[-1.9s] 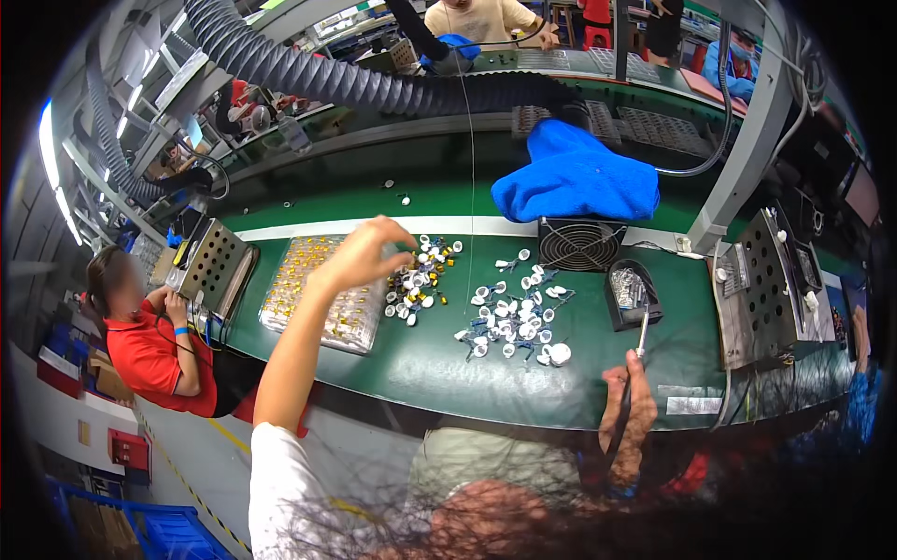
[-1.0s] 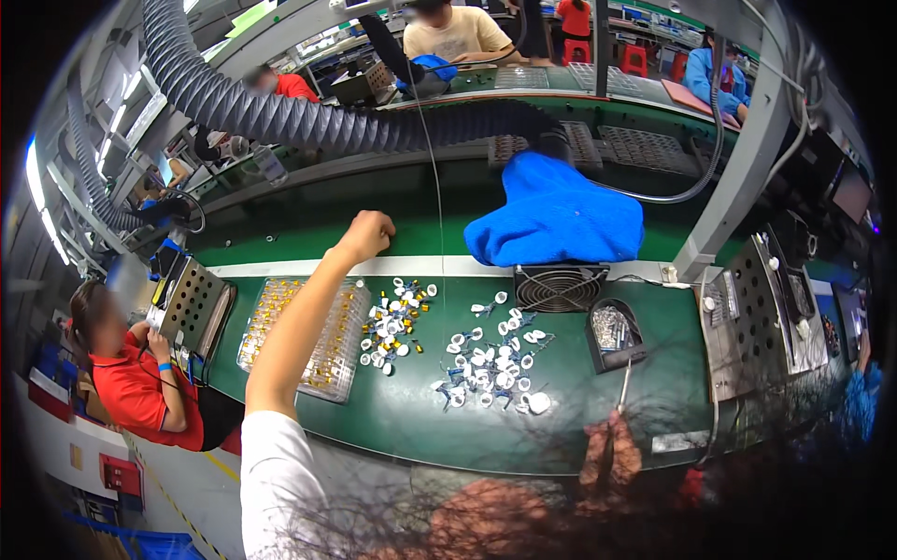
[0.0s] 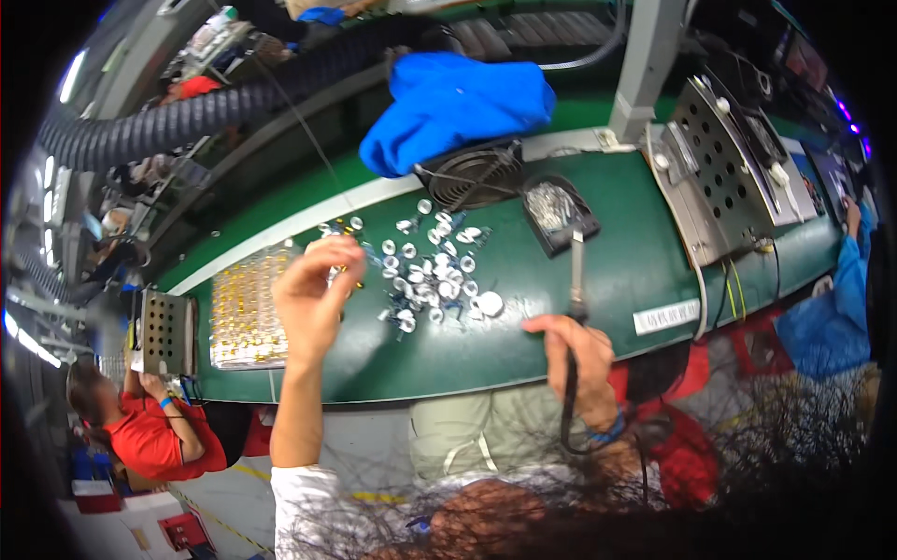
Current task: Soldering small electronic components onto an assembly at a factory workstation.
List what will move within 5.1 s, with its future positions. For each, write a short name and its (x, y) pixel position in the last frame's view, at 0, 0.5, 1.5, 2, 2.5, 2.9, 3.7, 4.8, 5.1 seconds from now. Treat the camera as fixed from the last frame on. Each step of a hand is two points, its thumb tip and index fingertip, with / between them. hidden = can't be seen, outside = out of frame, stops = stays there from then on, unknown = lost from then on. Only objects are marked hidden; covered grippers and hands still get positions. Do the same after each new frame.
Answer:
black-handled soldering iron: (575, 333) (547, 328) (541, 314) (561, 351) (567, 369) (559, 371) stops
white earbud shell with blue circuit: (338, 270) (493, 301) (489, 310) stops
small yellow battery: hidden hidden (237, 297) (446, 282) (499, 297) (494, 300) stops
left hand: (358, 269)/(346, 259) (479, 313)/(476, 305) (241, 300)/(239, 287) (431, 293)/(438, 284) (486, 304)/(494, 292) (484, 306)/(491, 294) (485, 305)/(491, 295) (482, 310)/(495, 284) (482, 308)/(496, 283)
right hand: (548, 335)/(542, 320) (522, 328)/(522, 319) (514, 326)/(511, 314) (534, 363)/(551, 314) (548, 364)/(563, 339) (536, 368)/(553, 344) (534, 371)/(555, 345) stops

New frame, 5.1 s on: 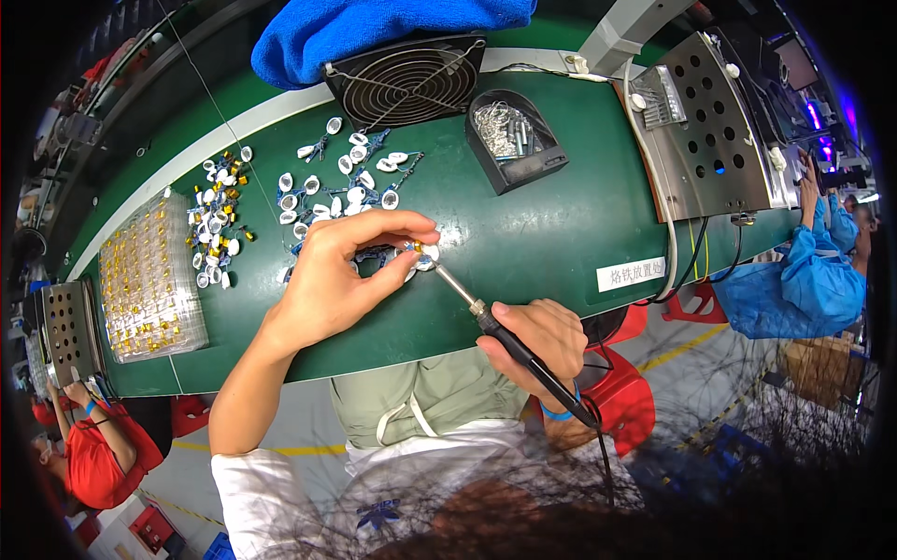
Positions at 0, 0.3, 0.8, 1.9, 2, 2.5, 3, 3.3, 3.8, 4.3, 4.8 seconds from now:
black-handled soldering iron: (505, 336) (510, 337) (549, 247) (528, 269) (530, 271) (500, 290) (475, 285) (487, 269) (502, 282) (548, 340) (509, 334)
white earbud shell with blue circuit: hidden hidden hidden hidden (168, 135) (397, 275) (415, 267) stops
small yellow battery: hidden hidden hidden hidden hidden hidden hidden (127, 282) (207, 238) (401, 221) (423, 244)
left hand: (407, 257)/(426, 225) (407, 260)/(426, 227) (415, 267)/(431, 252) (166, 141)/(170, 131) (172, 135)/(171, 128) (405, 271)/(402, 264) (270, 274)/(264, 261) (127, 291)/(121, 274) (199, 250)/(195, 233) (392, 230)/(401, 213) (410, 248)/(420, 238)
right hand: (474, 339)/(498, 306) (478, 343)/(501, 307) (526, 245)/(541, 199) (499, 276)/(517, 237) (502, 278)/(520, 239) (467, 290)/(470, 279) (450, 291)/(445, 280) (450, 287)/(453, 272) (461, 291)/(467, 272) (531, 351)/(542, 294) (485, 329)/(504, 300)

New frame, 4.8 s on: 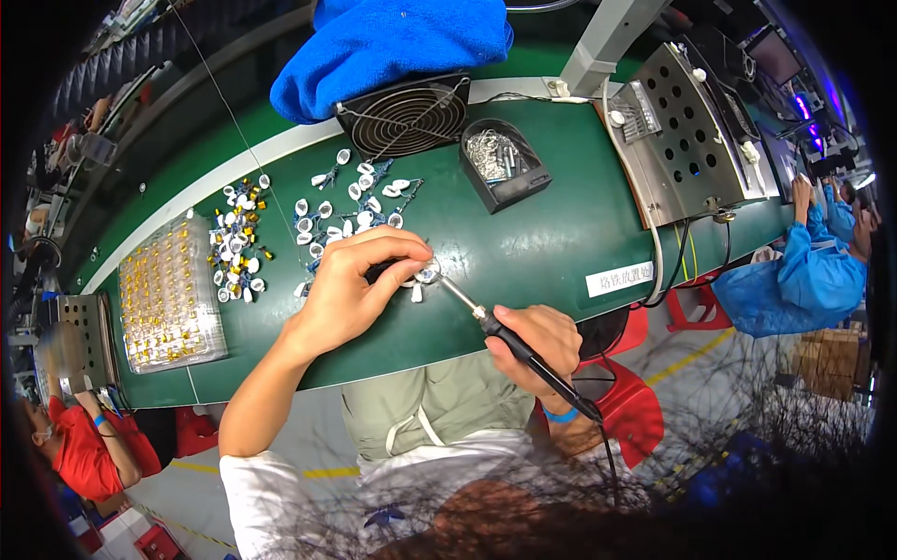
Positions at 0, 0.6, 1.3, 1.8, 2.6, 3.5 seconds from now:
black-handled soldering iron: (507, 339) (504, 339) (515, 340) (510, 341) hidden (535, 319)

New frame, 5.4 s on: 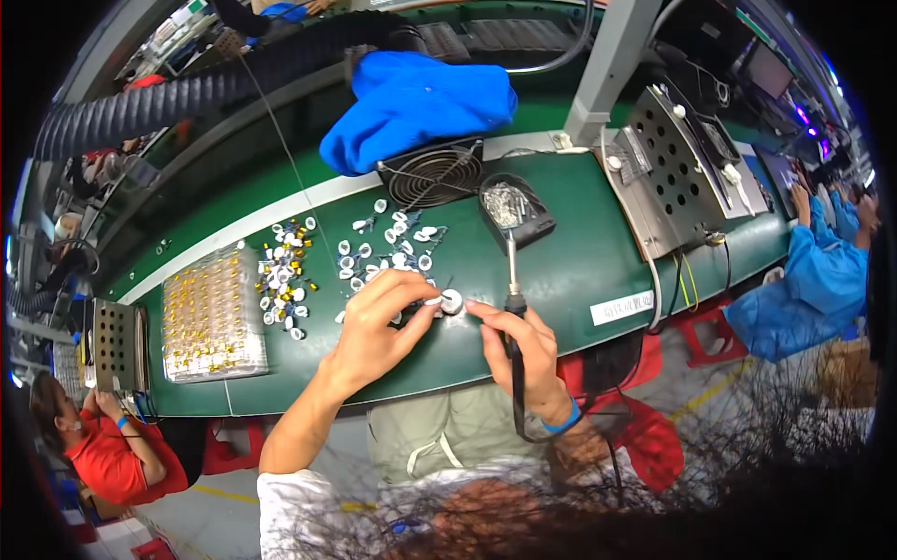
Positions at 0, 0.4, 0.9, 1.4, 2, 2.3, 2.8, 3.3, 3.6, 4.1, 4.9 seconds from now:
black-handled soldering iron: (516, 322) (493, 327) (501, 323) (509, 315) (484, 320) (537, 331) (550, 365) (526, 363) (524, 363) (522, 365) (529, 364)
small yellow battery: hidden hidden hidden (193, 342) (274, 323) (334, 309) (441, 286) (450, 293) (454, 296) stops
left hand: (429, 306)/(431, 294) (438, 313)/(443, 301) (301, 287)/(305, 272) (195, 341)/(189, 330) (236, 302)/(241, 290) (386, 303)/(389, 293) (427, 285)/(438, 275) (442, 293)/(447, 284) (443, 296)/(451, 289) stops
right hand: (490, 326)/(490, 313) (472, 337)/(470, 321) (473, 331)/(477, 313) (478, 328)/(484, 306) (456, 335)/(466, 306) (505, 337)/(509, 305) (537, 382)/(540, 336) (506, 363)/(522, 338) (503, 364)/(518, 339) (501, 366)/(515, 340) (508, 368)/(525, 341)

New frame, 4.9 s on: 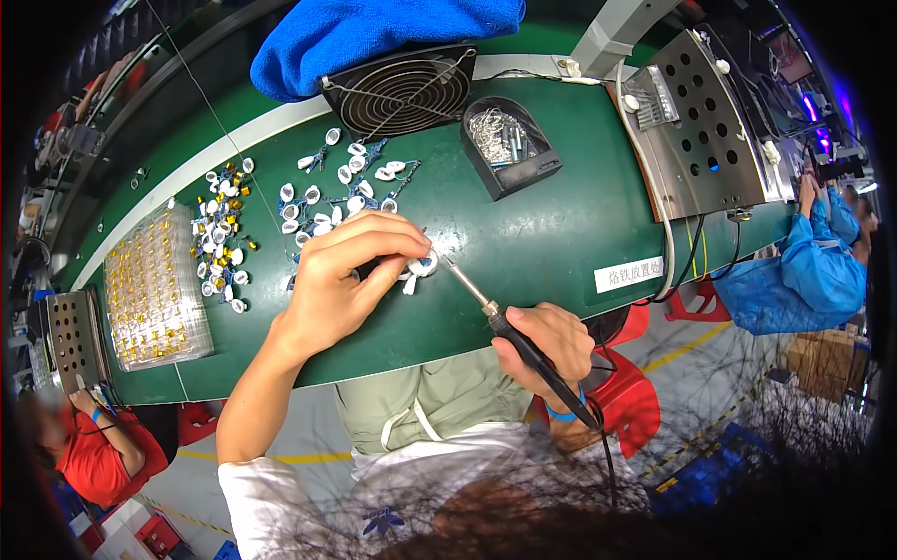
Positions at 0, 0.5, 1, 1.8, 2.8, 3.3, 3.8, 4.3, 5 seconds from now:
black-handled soldering iron: (514, 337) (516, 336) (517, 339) (503, 340) (504, 340) (505, 341) (508, 342) (503, 342) (539, 238)
small yellow battery: (422, 256) (424, 238) (426, 255) (427, 253) (428, 254) (429, 254) (429, 254) (429, 255) hidden
right hand: (488, 340)/(511, 310) (492, 340)/(512, 310) (491, 340)/(513, 310) (480, 340)/(497, 311) (478, 340)/(497, 311) (478, 341)/(499, 312) (479, 340)/(500, 311) (478, 340)/(496, 311) (521, 238)/(527, 190)

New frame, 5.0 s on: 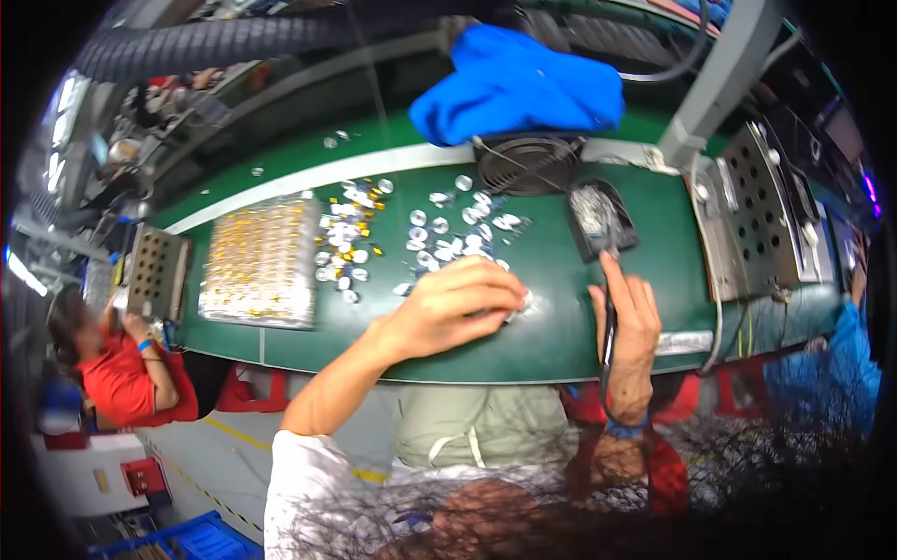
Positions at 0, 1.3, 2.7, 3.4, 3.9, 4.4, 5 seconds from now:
black-handled soldering iron: (612, 298) (589, 320) (566, 321) (525, 327) (600, 381) (599, 380) (569, 374)
white earbud shell with blue circuit: hidden (384, 184) (516, 300) stops
small yellow battery: hidden hidden (255, 284) (385, 280) (500, 279) (522, 290) (517, 291)
left hand: (494, 312)/(510, 301) (375, 195)/(382, 183) (261, 293)/(258, 280) (284, 285)/(282, 266) (487, 283)/(496, 274) (507, 293)/(516, 282) (503, 295)/(514, 284)
right hand: (597, 297)/(609, 257) (562, 324)/(586, 291) (526, 332)/(537, 311) (500, 344)/(514, 312) (568, 384)/(603, 337) (569, 378)/(599, 354) (538, 372)/(567, 350)

